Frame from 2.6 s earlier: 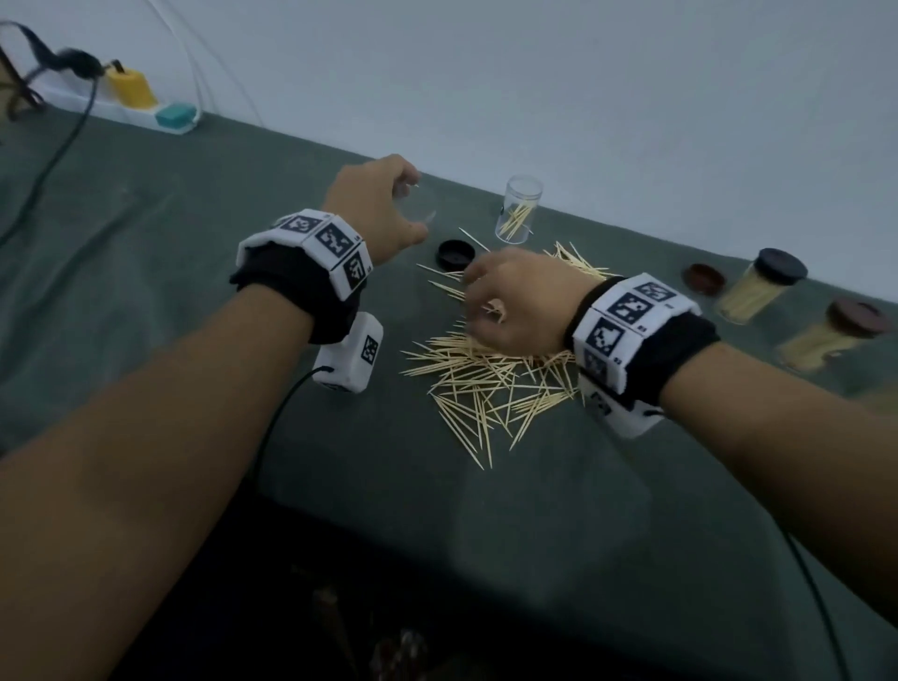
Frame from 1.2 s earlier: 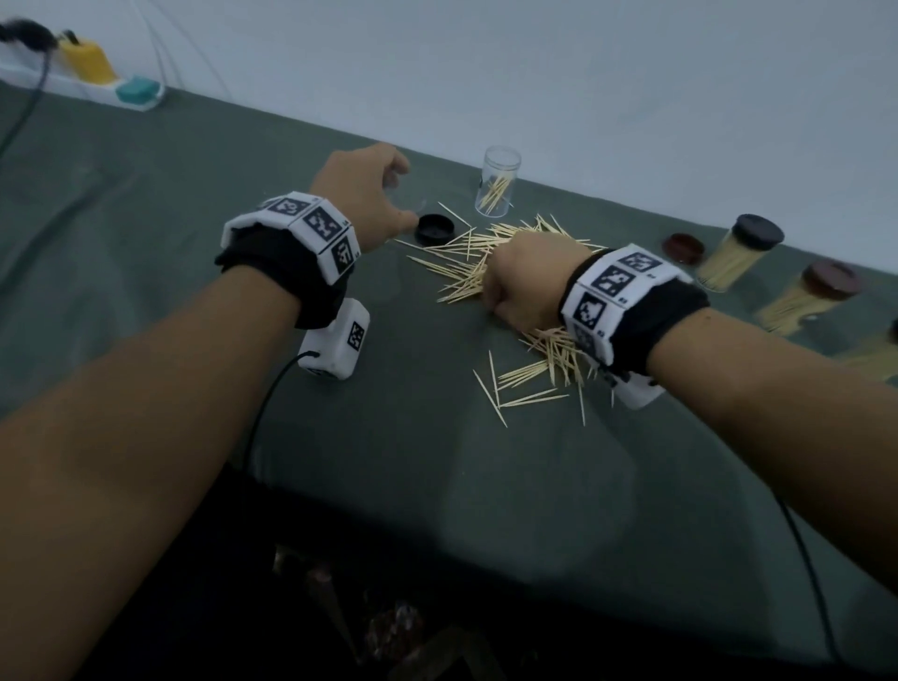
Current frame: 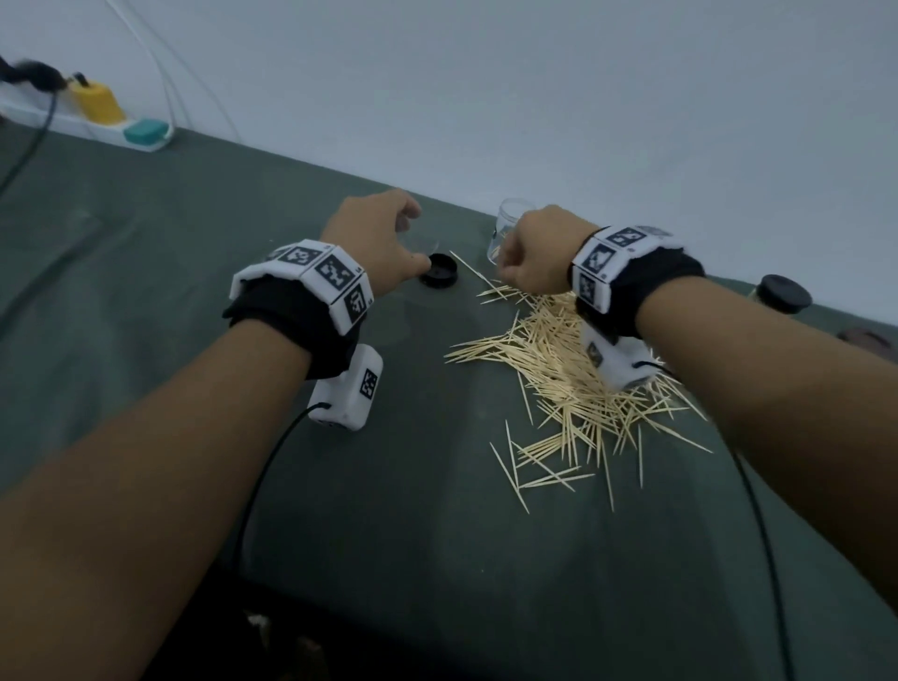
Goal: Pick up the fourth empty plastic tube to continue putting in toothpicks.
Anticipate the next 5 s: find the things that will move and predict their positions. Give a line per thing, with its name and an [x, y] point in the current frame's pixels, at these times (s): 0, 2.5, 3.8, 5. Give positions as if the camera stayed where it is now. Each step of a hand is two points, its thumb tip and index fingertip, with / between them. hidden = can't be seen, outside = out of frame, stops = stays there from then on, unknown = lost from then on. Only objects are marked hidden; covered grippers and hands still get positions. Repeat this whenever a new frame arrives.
clear plastic tube: [415, 237] [457, 238] [541, 319] [552, 320]
pile of loose toothpicks: [568, 368] [576, 357] [611, 391] [617, 394]
left hand: [426, 255]/[413, 210] [466, 262]/[464, 209] [553, 347]/[569, 291] [567, 355]/[580, 294]
right hand: [507, 270]/[508, 278] [583, 289]/[585, 281] [630, 401]/[620, 352] [635, 386]/[636, 397]

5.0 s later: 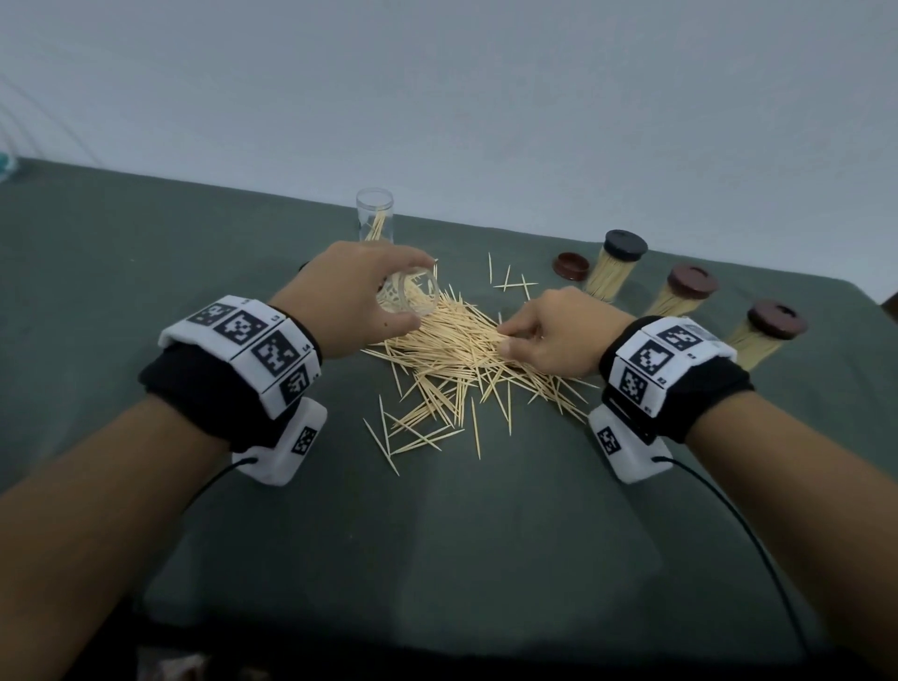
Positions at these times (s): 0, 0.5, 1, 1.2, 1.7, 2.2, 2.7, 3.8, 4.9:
clear plastic tube: [406, 292] [407, 292] [409, 289] [408, 289] [407, 290] [401, 287] [432, 298] [439, 300] [433, 297]
small bunch of toothpicks: hidden hidden [505, 326] [508, 324] [529, 305] [505, 281] [463, 292] [450, 299] [446, 294]
left hand: [423, 322]/[430, 264] [425, 324]/[430, 265] [426, 319]/[433, 264] [425, 319]/[432, 263] [425, 319]/[435, 259] [417, 316]/[421, 262] [452, 331]/[457, 280] [468, 330]/[466, 274] [469, 322]/[458, 273]
right hand: [498, 343]/[506, 354] [494, 369]/[494, 329] [505, 342]/[498, 319] [512, 335]/[500, 310] [522, 320]/[517, 298] [514, 288]/[506, 276] [470, 297]/[453, 286] [468, 306]/[457, 314] [462, 298]/[458, 305]

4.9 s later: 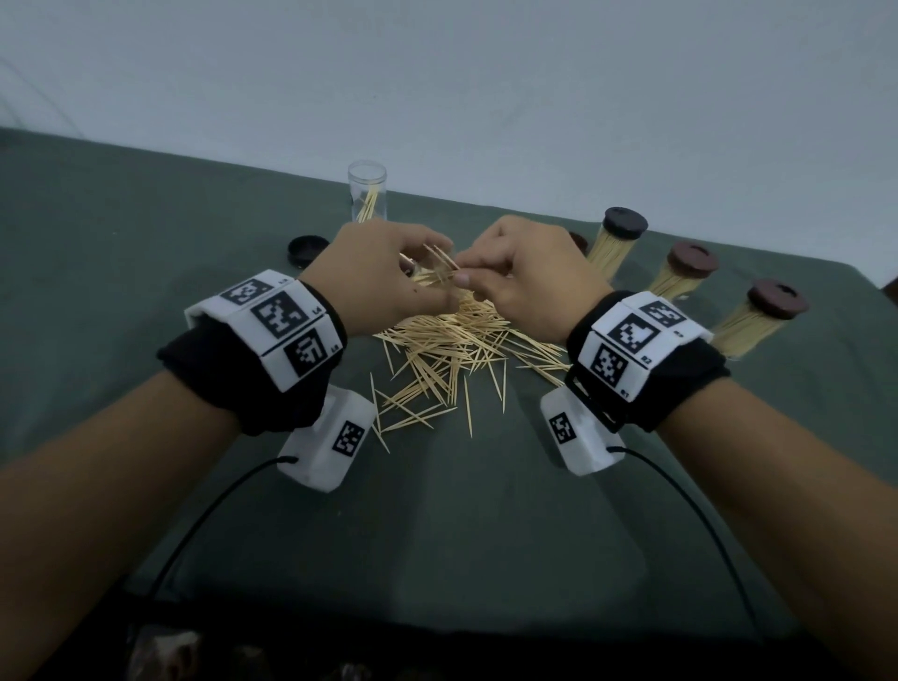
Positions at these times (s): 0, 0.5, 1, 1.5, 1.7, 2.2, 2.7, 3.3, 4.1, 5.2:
clear plastic tube: [425, 271] [424, 270] [428, 271] [431, 278] [433, 279] [438, 278] [435, 274] [430, 272] [408, 254] [401, 247]
pile of loose toothpicks: [449, 336] [449, 336] [449, 336] [449, 336] [449, 336] [449, 336] [449, 336] [449, 336] [449, 336] [431, 322]
small bunch of toothpicks: [439, 268] [436, 273] [438, 277] [434, 279] [434, 281] [437, 282] [431, 278] [427, 275] [405, 259] [402, 253]
left hand: [462, 297]/[452, 247] [459, 294]/[445, 241] [460, 296]/[446, 241] [469, 306]/[465, 263] [473, 305]/[465, 259] [474, 310]/[459, 257] [470, 305]/[456, 256] [470, 299]/[453, 246] [437, 279]/[424, 227] [428, 273]/[411, 225]
right hand: [456, 272]/[452, 279] [455, 273]/[444, 273] [456, 274]/[446, 261] [451, 277]/[442, 265] [454, 281]/[442, 276] [457, 268]/[449, 247] [454, 256]/[448, 240] [467, 222]/[463, 216] [467, 239]/[469, 236] [438, 323]/[445, 282]

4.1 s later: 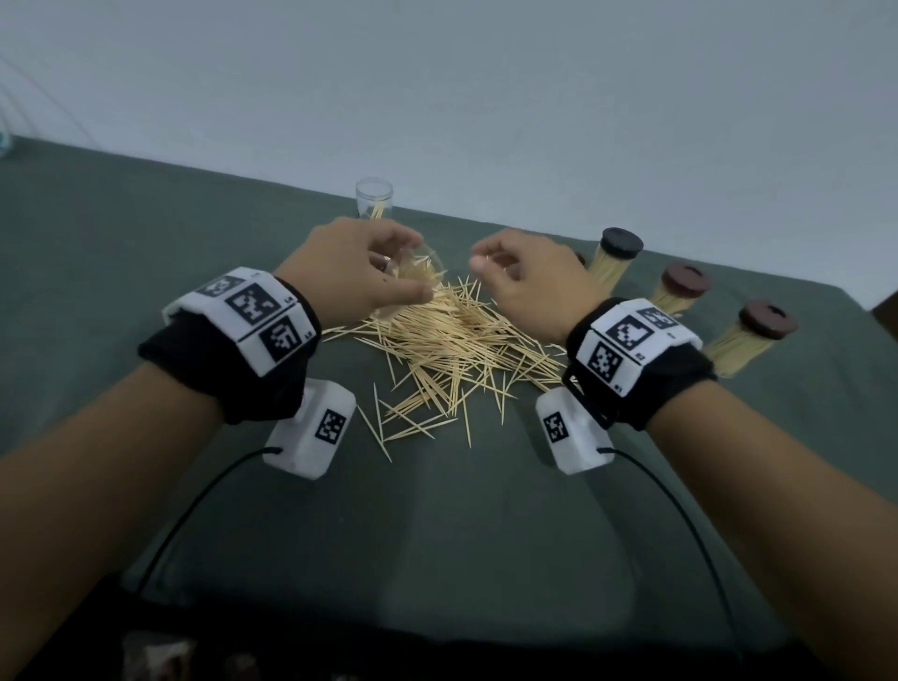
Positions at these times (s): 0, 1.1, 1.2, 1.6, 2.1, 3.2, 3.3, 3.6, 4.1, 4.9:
clear plastic tube: [414, 270] [407, 263] [407, 263] [408, 266] [410, 267] [402, 279] [402, 280] [411, 288] [427, 289] [441, 299]
pile of loose toothpicks: [449, 337] [436, 336] [435, 335] [432, 335] [435, 334] [458, 354] stops
small bunch of toothpicks: [411, 274] [408, 268] [409, 269] [409, 270] [411, 271] [404, 284] [403, 284] [409, 290] [423, 295] hidden
small bunch of toothpicks: hidden hidden hidden hidden [467, 311] [507, 285] [505, 281] [484, 288] [466, 303] [457, 301]
left hand: [442, 294]/[430, 244] [432, 288]/[417, 242] [435, 290]/[419, 243] [437, 293]/[421, 242] [436, 293]/[421, 244] [430, 309]/[419, 253] [426, 311]/[420, 253] [430, 319]/[430, 259] [453, 323]/[445, 268] [472, 327]/[464, 280]
right hand: [471, 256]/[472, 253] [441, 336]/[448, 297] [445, 341]/[451, 303] [445, 341]/[451, 297] [466, 321]/[455, 296] [515, 291]/[507, 283] [515, 286]/[506, 277] [493, 291]/[485, 282] [475, 307]/[460, 296] [465, 306]/[449, 296]

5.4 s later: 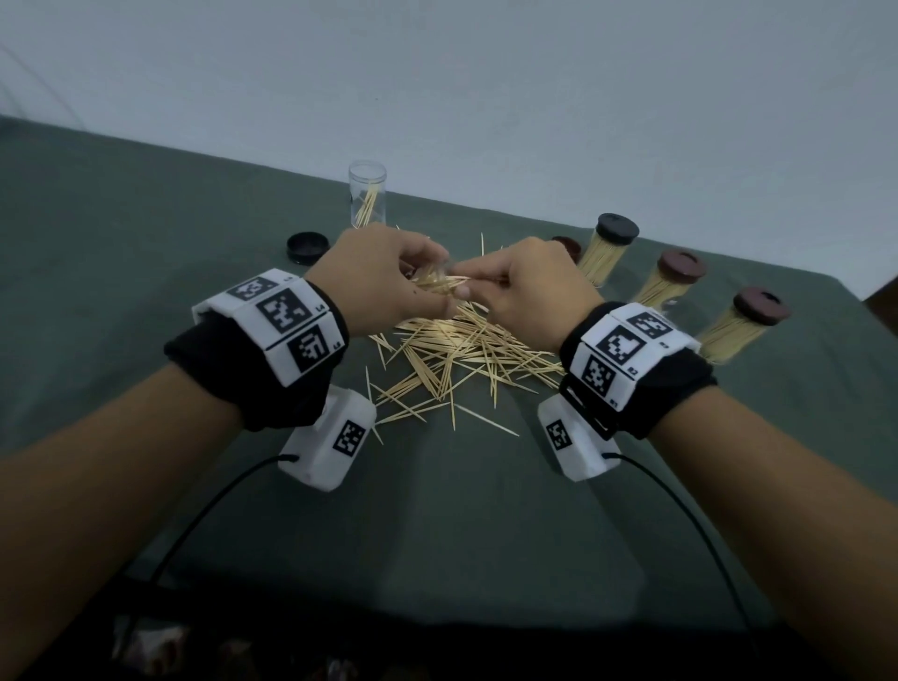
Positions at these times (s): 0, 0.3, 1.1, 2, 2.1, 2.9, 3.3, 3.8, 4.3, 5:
clear plastic tube: [429, 279] [433, 281] [437, 283] [435, 284] [435, 284] [440, 285] [441, 272] [447, 270] [442, 264] [450, 268]
left hand: [463, 306]/[453, 259] [467, 305]/[459, 257] [470, 302]/[461, 261] [472, 303]/[459, 261] [473, 303]/[459, 259] [472, 308]/[466, 260] [472, 295]/[456, 244] [472, 304]/[466, 248] [468, 300]/[458, 240] [465, 305]/[459, 242]
right hand: [457, 284]/[441, 268] [451, 283]/[441, 274] [459, 272]/[446, 255] [454, 265]/[448, 255] [459, 262]/[452, 247] [470, 273]/[459, 265] [497, 253]/[465, 255] [498, 279]/[455, 270] [512, 269]/[462, 261] [509, 288]/[481, 267]

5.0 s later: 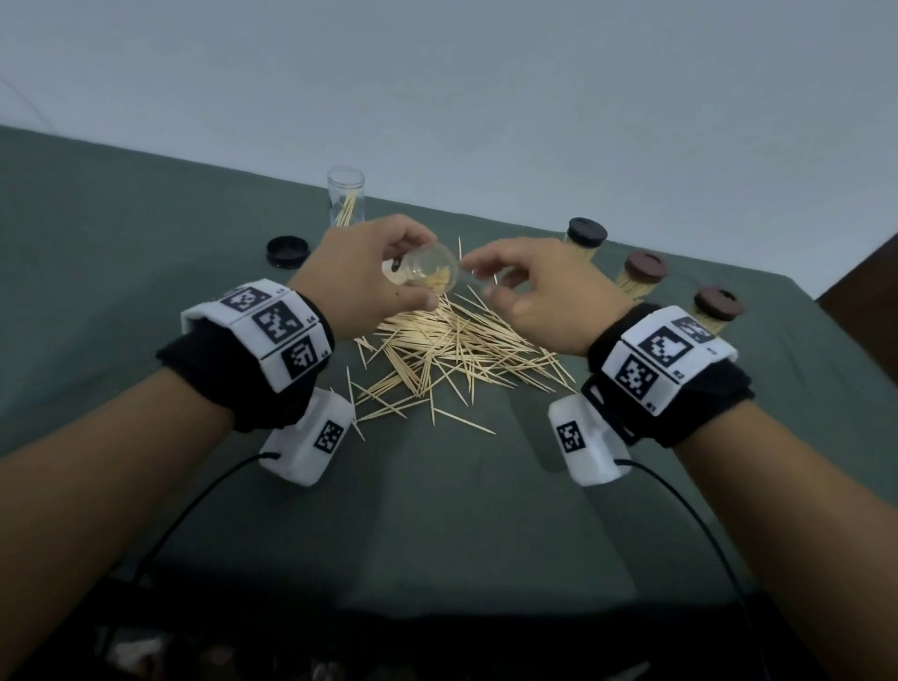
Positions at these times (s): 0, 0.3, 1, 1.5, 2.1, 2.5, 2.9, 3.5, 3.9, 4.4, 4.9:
clear plastic tube: [427, 268] [413, 271] [421, 277] [393, 261] [372, 240] [382, 241] [386, 247] [399, 252] [393, 250] [391, 244] [386, 241]
pile of loose toothpicks: [439, 338] [424, 337] [436, 336] [402, 322] [380, 310] [397, 318] [398, 316] [412, 323] [405, 320] [386, 305] [390, 300]
small bunch of toothpicks: [435, 278] [420, 280] [428, 288] [401, 270] [381, 250] [390, 252] [395, 256] [406, 262] [401, 260] [399, 253] [394, 250]
left hand: [441, 304]/[435, 243] [429, 304]/[418, 246] [437, 313]/[430, 253] [411, 297]/[403, 242] [393, 275]/[376, 219] [399, 276]/[384, 220] [404, 281]/[389, 224] [415, 287]/[404, 232] [410, 284]/[399, 232] [407, 279]/[397, 226] [401, 275]/[390, 221]
right hand: [483, 287]/[456, 267] [443, 429]/[429, 385] [509, 375]/[503, 318] [442, 351]/[413, 317] [415, 373]/[406, 371] [452, 379]/[430, 333] [445, 355]/[443, 299] [490, 369]/[479, 303] [449, 358]/[436, 295] [439, 323]/[428, 291] [449, 314]/[433, 284]

